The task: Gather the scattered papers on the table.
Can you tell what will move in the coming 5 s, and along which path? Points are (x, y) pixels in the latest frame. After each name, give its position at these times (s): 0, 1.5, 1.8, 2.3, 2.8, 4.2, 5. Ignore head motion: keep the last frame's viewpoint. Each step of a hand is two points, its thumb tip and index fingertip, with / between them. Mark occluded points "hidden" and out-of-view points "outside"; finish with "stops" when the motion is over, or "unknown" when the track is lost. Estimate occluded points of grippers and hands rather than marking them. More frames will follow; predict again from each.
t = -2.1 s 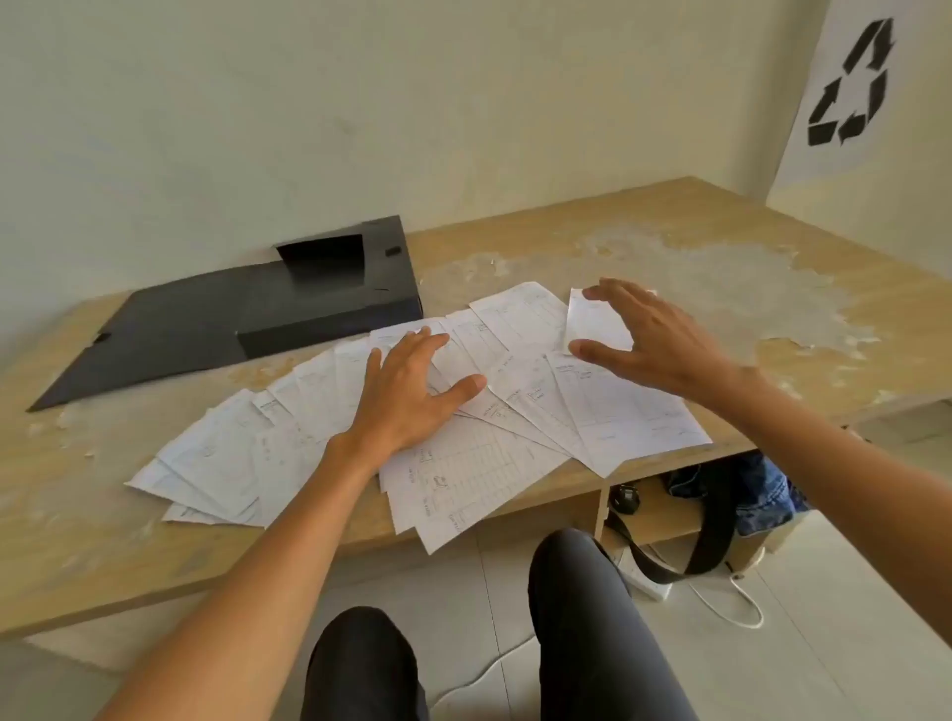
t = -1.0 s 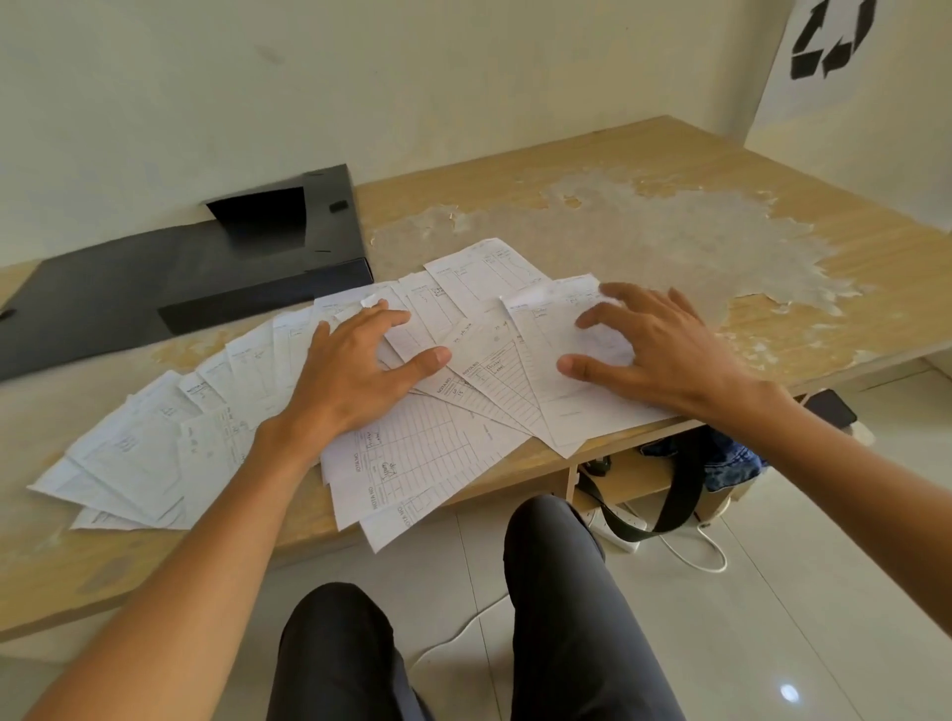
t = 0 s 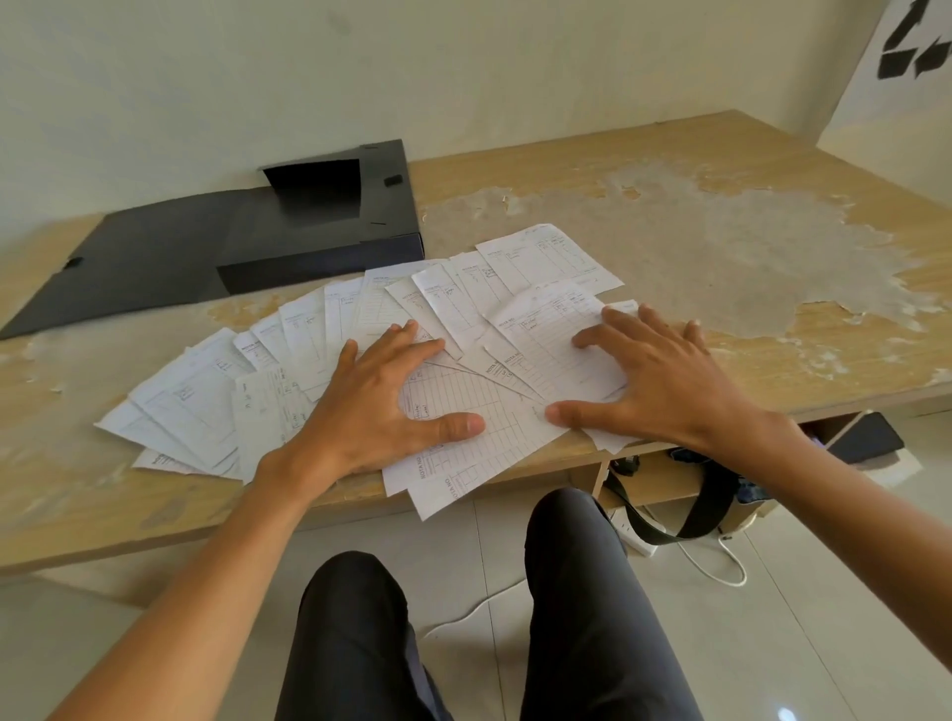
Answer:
bunch of white paper receipts: (409, 364) (408, 359) (403, 362) (397, 361) (392, 358) (386, 360) (381, 362)
left hand: (474, 420)/(442, 334) (477, 421)/(443, 335) (476, 422)/(441, 328) (471, 496)/(443, 337) (441, 459)/(422, 341) (410, 380)/(373, 336) (413, 372)/(367, 326)
right hand: (559, 415)/(570, 335) (516, 336)/(552, 251) (519, 348)/(549, 263) (522, 341)/(542, 286) (512, 340)/(537, 290) (475, 342)/(495, 278) (461, 361)/(462, 289)

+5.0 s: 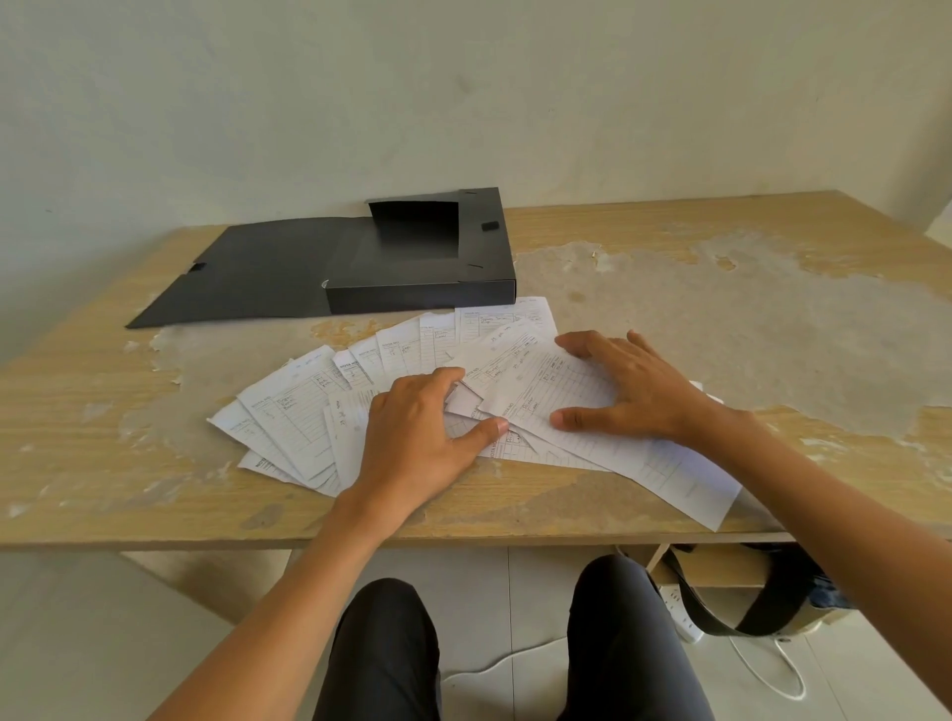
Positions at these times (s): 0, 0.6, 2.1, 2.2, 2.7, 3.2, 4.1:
left hand: (506, 418)/(464, 365) (515, 440)/(461, 358) (520, 438)/(458, 363) (520, 439)/(458, 360) (508, 427)/(446, 353) (490, 436)/(434, 352) (474, 432)/(457, 383)
right hand: (555, 414)/(556, 341) (633, 381)/(621, 331) (524, 379)/(565, 371) (524, 382)/(563, 366) (577, 338)/(602, 319) (575, 333)/(603, 305) (523, 350)/(554, 313)

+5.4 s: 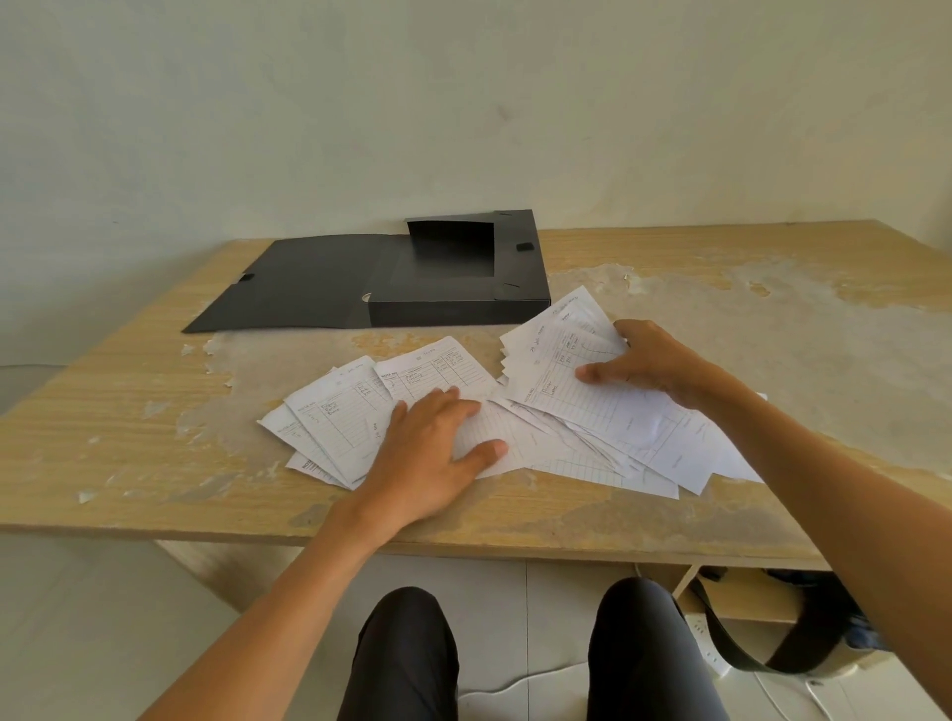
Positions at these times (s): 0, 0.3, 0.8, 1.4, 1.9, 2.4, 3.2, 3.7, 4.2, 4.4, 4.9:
bunch of white paper receipts: (513, 409) (516, 404) (514, 413) (507, 424) (508, 429) (511, 432) (523, 430) (520, 415) (519, 398) (522, 399) (529, 410)
left hand: (504, 439)/(482, 396) (545, 458)/(526, 395) (524, 456)/(480, 373) (534, 462)/(487, 374) (542, 469)/(483, 361) (551, 484)/(481, 368) (547, 478)/(472, 361) (453, 421)/(411, 367) (428, 406)/(393, 362) (470, 446)/(415, 378) (440, 424)/(423, 382)
right hand: (576, 377)/(589, 351) (574, 371)/(589, 351) (553, 385)/(580, 361) (556, 397)/(574, 369) (535, 382)/(565, 349) (511, 414)/(559, 383) (544, 409)/(554, 385) (540, 380)/(544, 362) (549, 351)/(546, 350) (542, 362)/(541, 357) (537, 376)/(522, 366)

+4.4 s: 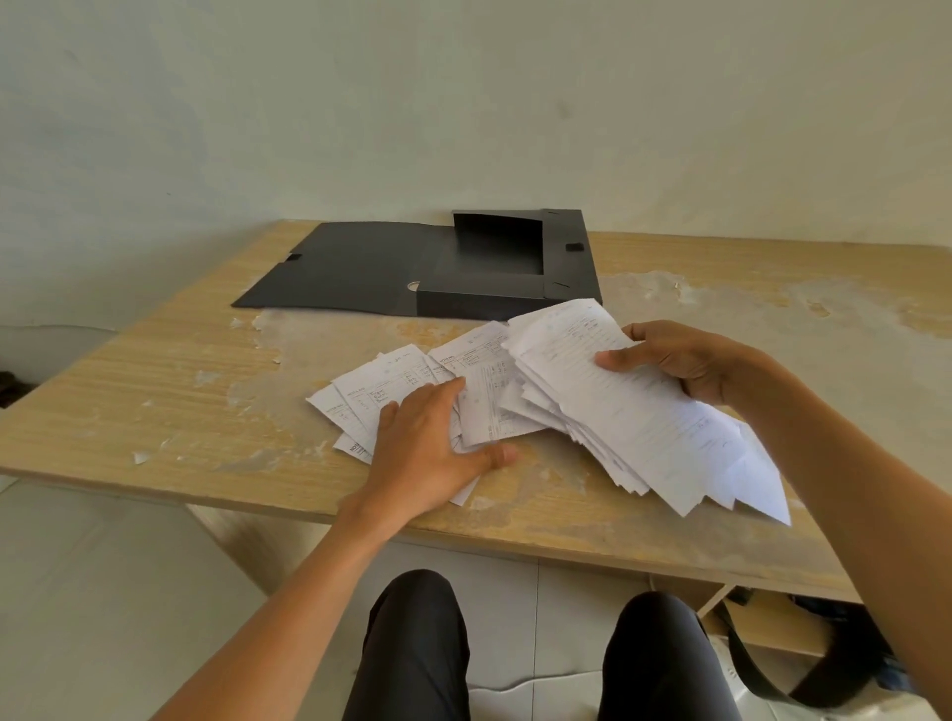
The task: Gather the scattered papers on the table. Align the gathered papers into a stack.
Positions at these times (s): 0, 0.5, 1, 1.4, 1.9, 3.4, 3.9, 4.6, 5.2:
bunch of white paper receipts: (573, 401) (581, 412) (583, 407) (584, 396) (530, 409) (503, 406) (576, 215) (611, 263) (615, 290)
left hand: (520, 444)/(465, 371) (491, 419)/(474, 375) (422, 371)/(416, 345) (472, 357)/(480, 330) (425, 382)/(383, 358) (488, 391)/(480, 372) (547, 226)/(554, 181) (591, 269)/(589, 231) (599, 287)/(600, 245)
right hand: (596, 365)/(592, 361) (593, 379)/(574, 368) (612, 368)/(590, 359) (598, 349)/(580, 346) (556, 353)/(573, 346) (528, 359)/(544, 335) (599, 218)/(587, 193) (617, 286)/(620, 247) (619, 304)/(618, 272)

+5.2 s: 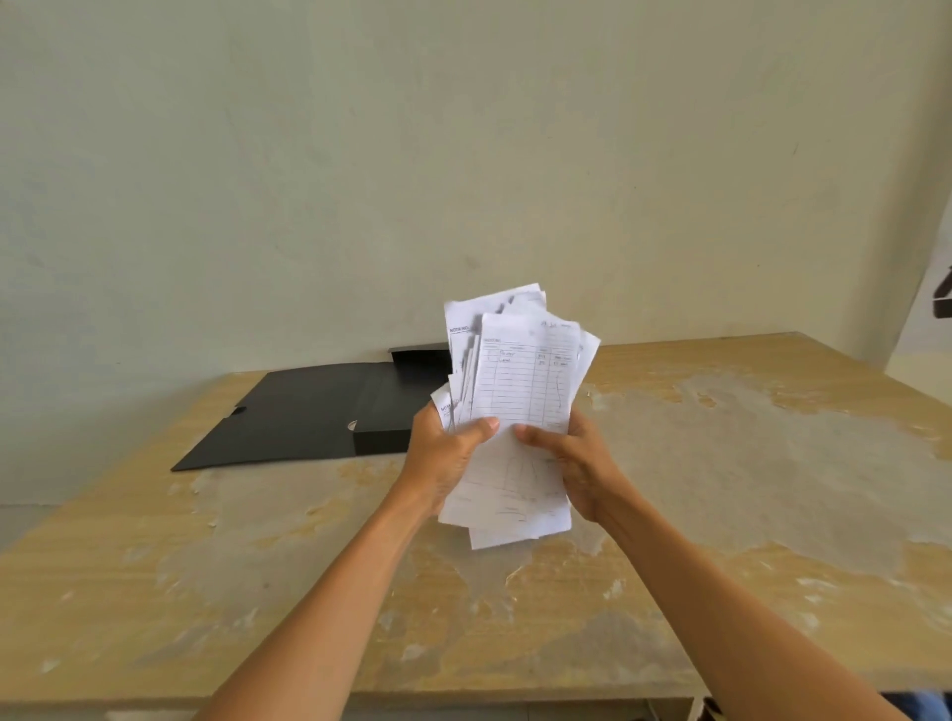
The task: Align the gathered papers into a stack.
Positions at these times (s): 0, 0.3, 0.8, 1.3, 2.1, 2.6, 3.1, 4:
bunch of white paper receipts: (513, 419) (503, 386) (509, 415) (525, 396) (513, 411) (514, 408) (523, 409) (520, 471)
left hand: (498, 420)/(493, 385) (486, 386)/(481, 351) (489, 433)/(485, 401) (494, 428)/(492, 404) (500, 427)/(497, 398) (494, 405)/(481, 368) (451, 372)/(392, 322) (473, 496)/(475, 455)
right hand: (517, 432)/(518, 401) (513, 396)/(514, 367) (510, 440)/(513, 413) (527, 422)/(523, 398) (519, 424)/(515, 394) (517, 416)/(512, 395) (523, 408)/(517, 383) (531, 463)/(527, 420)

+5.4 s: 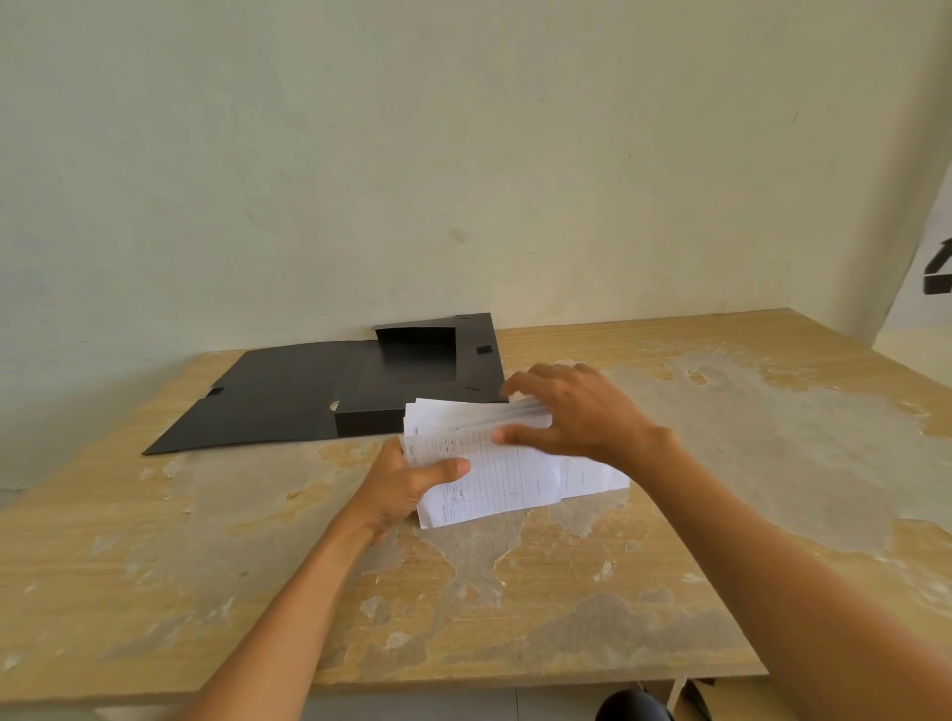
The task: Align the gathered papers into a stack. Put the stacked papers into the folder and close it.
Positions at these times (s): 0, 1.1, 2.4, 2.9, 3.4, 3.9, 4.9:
bunch of white paper receipts: (498, 464) (510, 463) (516, 474) (512, 471) (508, 471) (502, 425) (458, 401)
left hand: (472, 469)/(467, 438) (488, 453)/(448, 399) (513, 472)/(501, 444) (504, 476)/(499, 444) (499, 461)/(483, 429) (489, 422)/(486, 399) (438, 417)/(434, 399)
right hand: (492, 429)/(502, 386) (546, 420)/(565, 368) (540, 458)/(532, 441) (538, 458)/(527, 440) (508, 452)/(502, 435) (505, 442)/(505, 407) (478, 427)/(482, 401)

